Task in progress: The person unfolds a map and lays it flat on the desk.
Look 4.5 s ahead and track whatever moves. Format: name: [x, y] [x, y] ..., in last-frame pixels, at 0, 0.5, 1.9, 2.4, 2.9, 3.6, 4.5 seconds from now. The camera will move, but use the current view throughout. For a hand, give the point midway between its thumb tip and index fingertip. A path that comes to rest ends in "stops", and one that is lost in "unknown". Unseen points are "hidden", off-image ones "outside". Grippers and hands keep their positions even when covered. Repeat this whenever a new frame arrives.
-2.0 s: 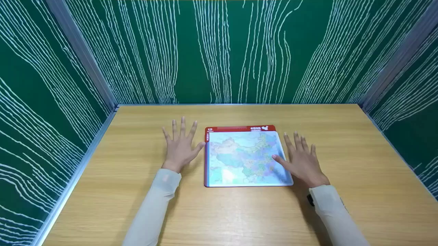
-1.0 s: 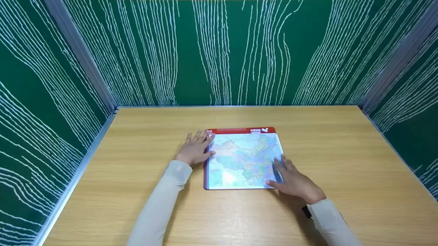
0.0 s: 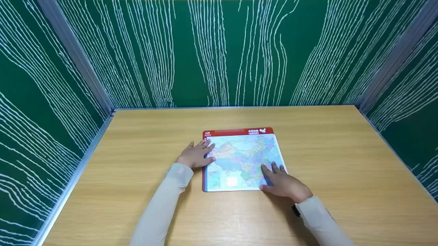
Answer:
right hand: [270, 175] [269, 175] [273, 171] [274, 169] [274, 167] unknown

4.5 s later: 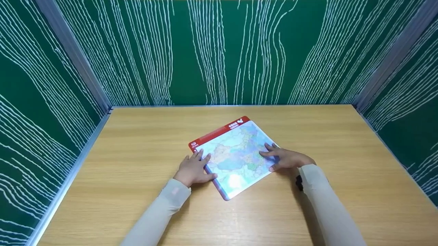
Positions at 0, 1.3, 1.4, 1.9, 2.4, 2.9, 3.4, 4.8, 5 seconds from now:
left hand: [222, 164] [218, 151] [218, 149] unknown
right hand: [272, 160] [267, 155] [264, 158] [251, 170] [248, 173] [249, 172] [252, 176] [259, 175] [259, 174]

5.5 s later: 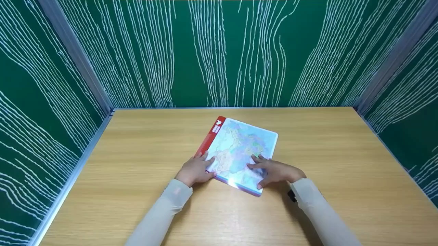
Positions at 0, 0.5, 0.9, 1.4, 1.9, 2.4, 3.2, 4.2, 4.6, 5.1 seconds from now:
right hand: [260, 174] [260, 171] [259, 171] [261, 172] [260, 170] [254, 174] [247, 176] [250, 174] [251, 173] [253, 172]

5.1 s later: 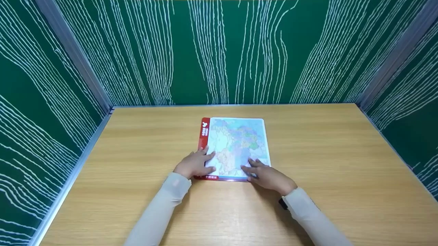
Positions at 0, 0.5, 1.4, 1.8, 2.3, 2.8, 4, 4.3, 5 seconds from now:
right hand: [254, 171] [255, 170] [254, 170] [255, 170] [254, 163] [265, 146] [280, 141] [278, 142] [275, 144]

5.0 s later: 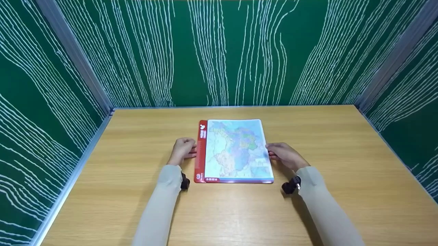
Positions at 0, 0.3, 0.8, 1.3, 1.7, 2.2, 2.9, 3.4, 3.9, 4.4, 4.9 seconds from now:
left hand: [203, 140] [204, 140] [206, 145] [208, 147] [206, 148] [206, 148] [205, 148] [204, 148] [202, 149] stops

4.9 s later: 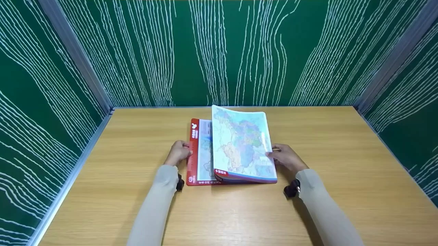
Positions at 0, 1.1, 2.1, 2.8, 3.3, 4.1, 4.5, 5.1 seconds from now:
left hand: [199, 148] [199, 148] [194, 149] [192, 149] [191, 149] [189, 149] stops
right hand: [275, 151] [276, 150] [280, 150] [282, 151] [285, 151] [287, 151] stops

